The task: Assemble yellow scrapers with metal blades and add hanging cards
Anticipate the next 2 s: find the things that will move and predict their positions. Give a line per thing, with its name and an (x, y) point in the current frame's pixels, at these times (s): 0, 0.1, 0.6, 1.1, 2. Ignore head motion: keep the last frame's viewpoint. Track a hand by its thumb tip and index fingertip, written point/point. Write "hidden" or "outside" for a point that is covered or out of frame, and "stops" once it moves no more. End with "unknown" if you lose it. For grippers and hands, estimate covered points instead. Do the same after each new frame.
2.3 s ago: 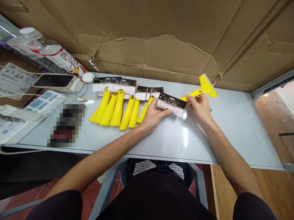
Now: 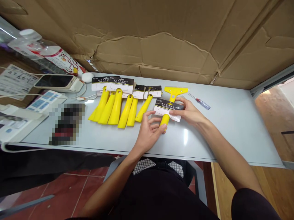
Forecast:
black and white hanging card: (168, 110) (167, 111) (170, 107) (172, 106) (174, 98)
left hand: (167, 125)/(155, 113) (168, 123)/(156, 111) (169, 127)/(156, 108) (170, 126)/(157, 108) (173, 103)/(166, 83)
right hand: (169, 115)/(171, 102) (169, 115)/(170, 103) (170, 110)/(171, 101) (171, 109)/(172, 100) (175, 103)/(180, 92)

